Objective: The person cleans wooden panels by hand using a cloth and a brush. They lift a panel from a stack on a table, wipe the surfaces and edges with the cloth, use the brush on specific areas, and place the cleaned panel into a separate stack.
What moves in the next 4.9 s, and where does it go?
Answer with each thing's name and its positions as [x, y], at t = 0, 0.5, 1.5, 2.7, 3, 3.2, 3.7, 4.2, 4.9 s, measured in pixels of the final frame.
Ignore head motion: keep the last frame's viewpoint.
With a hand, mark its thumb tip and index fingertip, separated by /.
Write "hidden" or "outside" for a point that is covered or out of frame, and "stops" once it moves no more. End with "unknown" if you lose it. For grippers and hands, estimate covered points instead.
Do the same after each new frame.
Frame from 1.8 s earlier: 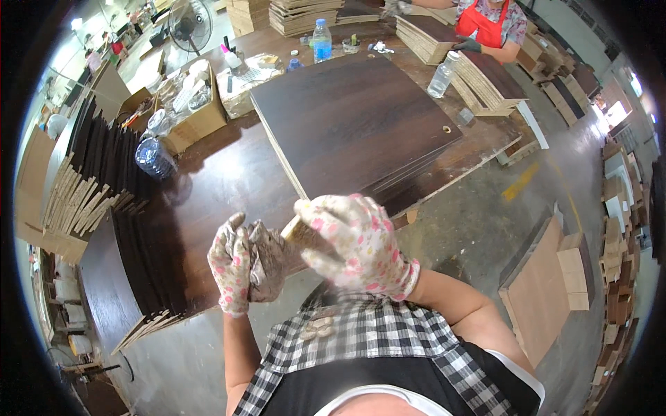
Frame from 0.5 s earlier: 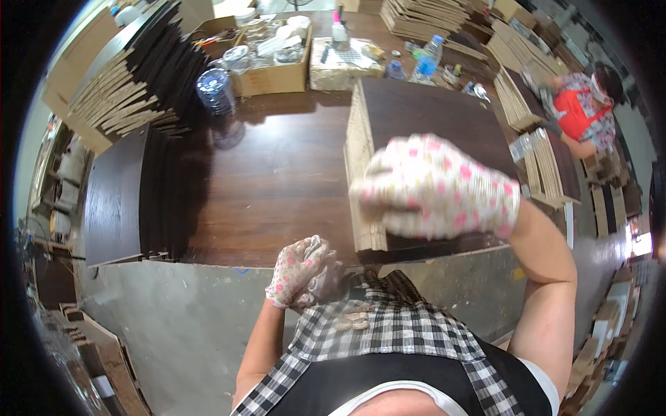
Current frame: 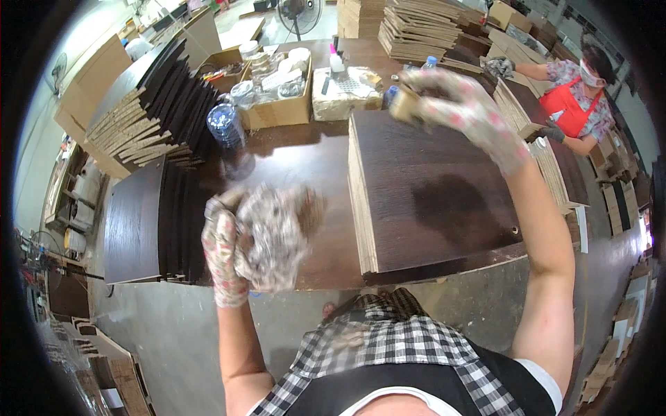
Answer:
stained grey-white cloth: [273, 234] [354, 117] [515, 227] [282, 296] [199, 320] [158, 286] [153, 307] [205, 335] [307, 315]
small wooden block brush: [410, 106] [480, 235] [522, 115] [462, 144] [432, 129] [406, 140] [394, 243] [356, 135] [493, 120]
dark brown wooden panel: [437, 187] [437, 187] [437, 187] [357, 195] [168, 226] [119, 236] [128, 223] stops
left hand: [245, 218]/[248, 193] [346, 106]/[357, 91] [482, 276]/[516, 257] [268, 235]/[271, 216] [139, 286]/[146, 267] [113, 273]/[126, 264] [127, 281]/[134, 285] [173, 300]/[183, 310] [297, 265]/[303, 280]
right hand: [421, 107]/[405, 85] [493, 242]/[470, 213] [528, 120]/[515, 108] [480, 137]/[467, 109] [451, 118]/[429, 95] [428, 128]/[406, 103] [408, 251]/[381, 219] [359, 139]/[347, 126] [494, 120]/[487, 106]

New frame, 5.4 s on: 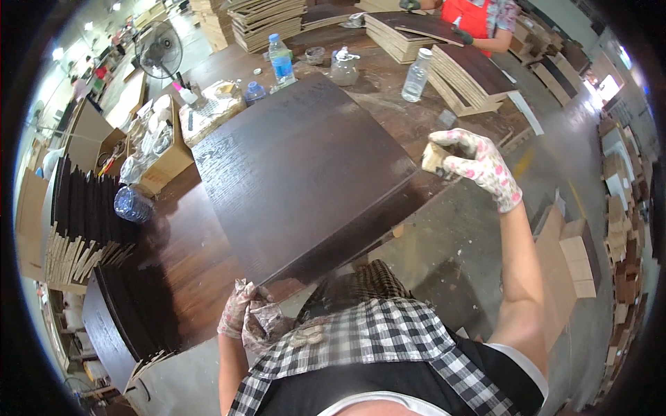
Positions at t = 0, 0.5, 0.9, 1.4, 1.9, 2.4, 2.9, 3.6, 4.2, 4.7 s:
stained grey-white cloth: [264, 323] [254, 341] [241, 338] [167, 258] [321, 101] [228, 237] [208, 201] [283, 266] [123, 288] [229, 265]
small wooden block brush: [438, 159] [319, 255] [340, 236] [460, 161] [458, 166] [429, 155] [383, 240] [477, 136] [280, 96] [315, 241]
dark brown wooden panel: [302, 177] [302, 177] [302, 177] [302, 177] [302, 177] [306, 181] [297, 184] [365, 168] [186, 193] [295, 182]
left hand: [251, 284]/[262, 293] [243, 304]/[256, 313] [210, 301]/[225, 306] [105, 252]/[103, 222] [324, 106]/[328, 86] [230, 269]/[220, 241] [191, 201]/[188, 174] [271, 281]/[273, 243] [91, 222]/[109, 196] [225, 237]/[217, 213]
right hand: [441, 159]/[431, 136] [316, 268]/[325, 232] [345, 241]/[352, 207] [455, 165]/[469, 144] [459, 171]/[467, 150] [436, 167]/[441, 129] [402, 239]/[390, 199] [506, 134]/[482, 97] [311, 83]/[280, 69] [334, 252]/[311, 216]

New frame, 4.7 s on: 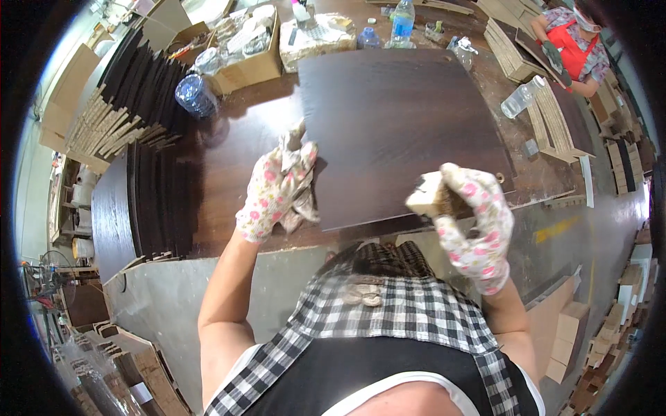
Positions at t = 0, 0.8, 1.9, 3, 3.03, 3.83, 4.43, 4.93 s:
stained grey-white cloth: [301, 187] [325, 190] [278, 155] [443, 101] [447, 100] [485, 158] [238, 226] [305, 217]
small wooden block brush: [430, 197] [376, 229] [525, 192] [508, 214] [507, 213] [451, 51] [335, 170] [308, 36]
dark brown wooden panel: [401, 135] [412, 132] [390, 139] [390, 115] stops
left hand: [312, 157]/[309, 130] [337, 148]/[317, 110] [293, 152]/[294, 130] [441, 141]/[471, 122] [445, 136]/[478, 125] [476, 237]/[503, 217] [200, 229]/[203, 218] [294, 188]/[298, 188]
right hand: [437, 215]/[443, 170] [373, 248]/[377, 208] [517, 203]/[536, 177] [521, 215]/[493, 197] [517, 217]/[490, 198] [463, 47]/[447, 42] [360, 177]/[320, 143] [312, 37]/[301, 26]

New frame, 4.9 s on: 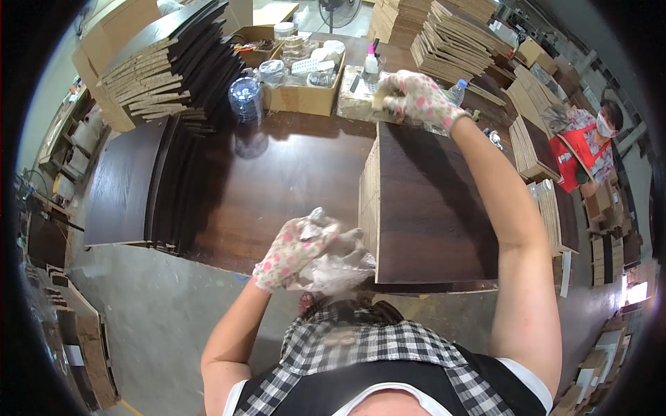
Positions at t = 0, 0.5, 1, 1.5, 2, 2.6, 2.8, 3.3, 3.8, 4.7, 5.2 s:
stained grey-white cloth: [336, 262] [347, 229] [360, 277] [155, 285] [136, 274] [242, 306] [299, 273] [355, 232] [355, 228] [361, 228] [438, 257]
small wooden block brush: [384, 98] [500, 193] [508, 196] [498, 151] [398, 238] [352, 117] [377, 123] [484, 142] [520, 274] [459, 282] [486, 305]
dark brown wooden panel: [437, 203] [439, 204] [433, 212] [139, 186] [122, 178] stops
dark brown wooden panel: hidden hidden hidden [429, 200] [429, 200] [429, 200] [429, 200] [458, 203] [452, 214] [442, 214] [481, 215]
left hand: [336, 233]/[334, 233] [382, 201]/[373, 202] [373, 234]/[382, 225] [112, 276]/[120, 258] [124, 255]/[124, 249] [223, 263]/[226, 272] [289, 237]/[289, 220] [359, 212]/[371, 183] [367, 203]/[373, 177] [377, 199]/[387, 181] [445, 249]/[463, 216]
right hand: [388, 101]/[381, 86] [510, 196]/[504, 176] [517, 196]/[511, 179] [521, 160]/[515, 141] [415, 249]/[399, 213] [355, 121]/[350, 105] [379, 120]/[368, 107] [490, 143]/[486, 132] [525, 279]/[526, 259] [451, 289]/[478, 269] [492, 315]/[490, 282]

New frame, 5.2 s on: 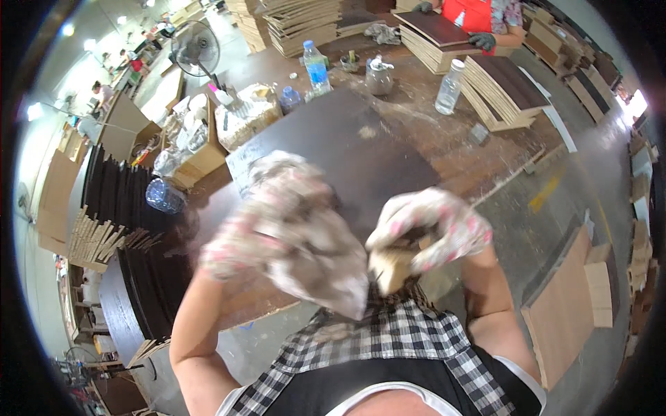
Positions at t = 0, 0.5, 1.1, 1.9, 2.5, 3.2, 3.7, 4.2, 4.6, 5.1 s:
stained grey-white cloth: [312, 244] [338, 128] [311, 116] [249, 235] [292, 228] [104, 252] [241, 250] [269, 224] [272, 226] [248, 233]
small wooden block brush: [390, 268] [373, 243] [368, 235] [412, 99] [430, 109] [399, 74] [386, 147] [282, 283] [287, 278] [402, 231]
dark brown wooden panel: [338, 172] [335, 178] [329, 187] [325, 174] [340, 164] [197, 238] [318, 191] [337, 172] [346, 166] [331, 190]
left hand: [313, 234]/[319, 187] [328, 114]/[337, 94] [299, 108]/[292, 100] [217, 215]/[217, 197] [269, 218]/[276, 178] [102, 241]/[111, 219] [236, 214]/[227, 195] [260, 194]/[247, 170] [261, 193]/[252, 172] [238, 203]/[232, 184]
right hand: [411, 273]/[376, 242] [382, 243]/[357, 222] [377, 234]/[353, 214] [421, 97]/[418, 86] [441, 102]/[434, 89] [418, 67]/[410, 41] [397, 155]/[393, 118] [296, 295]/[275, 269] [301, 291]/[282, 267] [403, 245]/[408, 213]

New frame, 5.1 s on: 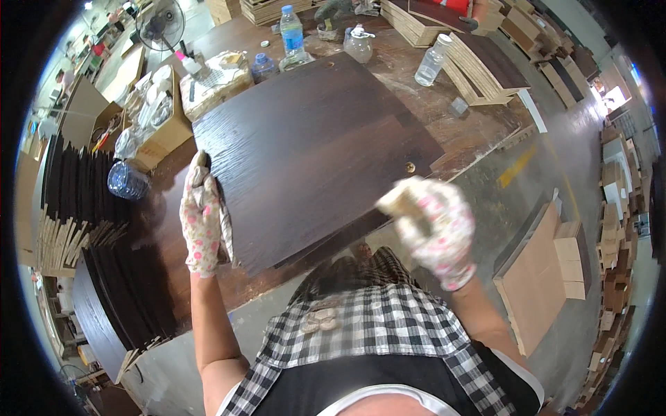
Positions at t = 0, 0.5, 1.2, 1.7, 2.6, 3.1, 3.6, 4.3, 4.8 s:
stained grey-white cloth: [221, 213] [333, 173] [373, 83] [168, 162] [231, 242] [251, 261] [239, 272] [229, 280] [243, 292]
small wooden block brush: [399, 203] [401, 244] [391, 231] [388, 217] [296, 62] [235, 80] [245, 286] [298, 260] [414, 74]
dark brown wooden panel: [307, 161] [298, 153] [298, 153] [298, 153] [298, 153] [298, 153] [298, 153] [295, 164] [285, 176]
left hand: [208, 180]/[200, 158] [324, 209]/[347, 156] [364, 135]/[391, 94] [154, 157]/[157, 148] [225, 225]/[227, 225] [234, 258]/[230, 252] [209, 252]/[222, 251] [222, 225]/[226, 213] [234, 239]/[231, 251]
right hand: [398, 218]/[407, 183] [410, 244]/[388, 215] [408, 234]/[371, 210] [408, 215]/[375, 193] [293, 60]/[293, 50] [234, 77]/[236, 64] [257, 286]/[230, 276] [319, 265]/[296, 229] [429, 70]/[421, 59]

